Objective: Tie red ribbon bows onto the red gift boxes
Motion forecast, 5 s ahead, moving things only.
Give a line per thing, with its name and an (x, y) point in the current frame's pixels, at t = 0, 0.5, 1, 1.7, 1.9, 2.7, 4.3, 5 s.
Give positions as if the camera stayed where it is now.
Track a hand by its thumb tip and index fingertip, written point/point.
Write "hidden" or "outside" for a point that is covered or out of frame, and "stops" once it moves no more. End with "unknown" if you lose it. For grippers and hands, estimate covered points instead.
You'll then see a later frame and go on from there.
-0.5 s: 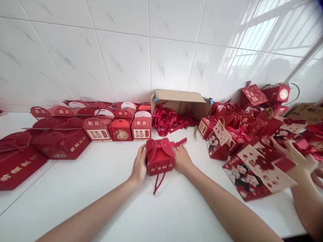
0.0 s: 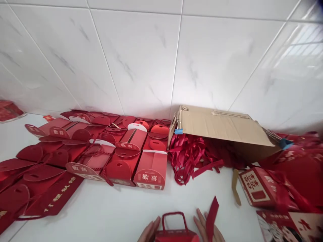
red satin ribbon: (212, 215) (212, 215) (212, 215) (212, 215) (212, 215) (212, 215) (202, 232) (197, 236)

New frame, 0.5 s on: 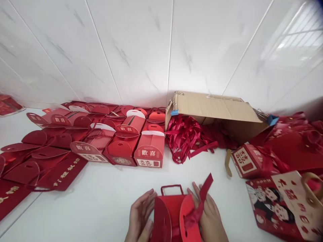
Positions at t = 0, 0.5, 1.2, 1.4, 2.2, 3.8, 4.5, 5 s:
small red gift box with cord handles: (174, 219) (181, 231) outside outside (179, 239) outside outside outside
red satin ribbon: (198, 207) (198, 207) (198, 207) (198, 207) (198, 207) (197, 204) (192, 206) outside
right hand: (193, 211)/(187, 189) (195, 215)/(190, 194) (199, 221)/(197, 202) unknown

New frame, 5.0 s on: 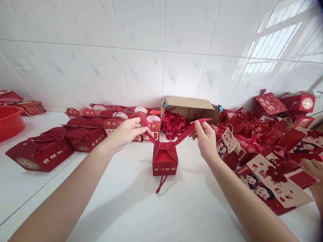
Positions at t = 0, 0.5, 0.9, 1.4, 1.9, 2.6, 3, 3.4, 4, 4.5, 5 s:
small red gift box with cord handles: (165, 160) (165, 160) (165, 160) (164, 159) (169, 165) (169, 165) (169, 163) stops
red satin ribbon: (173, 141) (174, 134) (173, 135) (172, 137) (176, 141) (178, 141) (177, 139) (177, 138) (174, 116) (169, 122) (172, 131)
left hand: (150, 129)/(152, 128) (150, 104)/(148, 109) (148, 97)/(149, 99) (155, 102)/(155, 101) (155, 100)/(158, 101) (162, 102)/(163, 103) (154, 98)/(156, 100) (159, 96)/(158, 103) (176, 115)/(174, 119) (167, 111)/(170, 110) (150, 120)/(151, 118)
right hand: (196, 121)/(191, 125) (184, 106)/(180, 109) (191, 102)/(186, 103) (196, 99)/(190, 101) (201, 98)/(194, 101) (205, 97)/(196, 100) (205, 97)/(198, 99) (202, 98)/(195, 100) (176, 118)/(170, 112) (181, 119)/(169, 117) (204, 130)/(198, 128)

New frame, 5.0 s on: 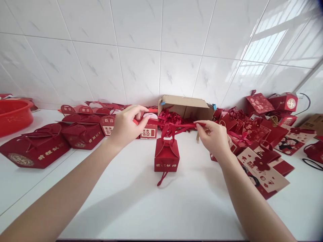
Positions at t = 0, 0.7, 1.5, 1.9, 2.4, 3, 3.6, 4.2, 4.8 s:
red satin ribbon: (169, 126) (168, 148) (168, 149) (169, 149) (171, 149) (177, 142) (170, 145) (167, 142) (171, 141)
left hand: (148, 116)/(149, 114) (151, 146)/(151, 144) (165, 149)/(158, 141) (166, 149)/(161, 153) (164, 151)/(154, 148) (170, 138)/(165, 129) (164, 140)/(160, 137) (170, 138)/(160, 147) (170, 146)/(167, 144)
right hand: (198, 125)/(193, 124) (186, 143)/(183, 141) (176, 149)/(174, 139) (178, 145)/(183, 156) (184, 147)/(189, 155) (185, 145)/(183, 144) (173, 141)/(171, 145) (170, 146)/(166, 145) (169, 141)/(172, 150)

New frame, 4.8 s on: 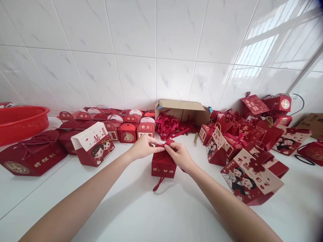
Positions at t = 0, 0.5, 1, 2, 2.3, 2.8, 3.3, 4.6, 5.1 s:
small red gift box with cord handles: (164, 163) (163, 164) (162, 166) (160, 174) stops
red satin ribbon: (167, 145) (164, 146) (163, 149) (164, 162) stops
left hand: (165, 150)/(163, 148) (164, 149)/(160, 151) (163, 146)/(159, 150) (161, 159)/(161, 160) (159, 157)/(161, 158) (156, 156)/(159, 158) (159, 159)/(157, 159) (167, 158)/(155, 160) (167, 163)/(164, 162)
right hand: (165, 145)/(167, 154) (165, 145)/(166, 144) (164, 149)/(162, 153) (171, 166)/(170, 157) (167, 157)/(162, 145) (171, 162)/(158, 158) (171, 164)/(158, 166) (172, 158)/(173, 156) (175, 155)/(174, 151)

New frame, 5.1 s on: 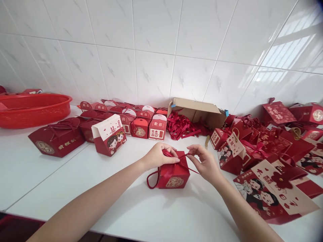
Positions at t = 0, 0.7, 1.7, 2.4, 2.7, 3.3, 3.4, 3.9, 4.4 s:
red satin ribbon: (176, 161) (174, 161) (177, 157) (174, 159) (170, 156) (174, 155) (174, 155) (175, 158) (176, 160)
left hand: (181, 162)/(177, 161) (180, 162)/(174, 163) (179, 160)/(175, 158) (179, 160)/(174, 159) (177, 153)/(168, 158) (177, 160)/(173, 159) stops
right hand: (189, 155)/(188, 151) (190, 153)/(189, 155) (189, 181)/(190, 170) (181, 189)/(181, 185) (160, 175)/(164, 171) (162, 174)/(157, 176) (166, 176)/(160, 179) (173, 180)/(163, 183) (188, 175)/(187, 180)

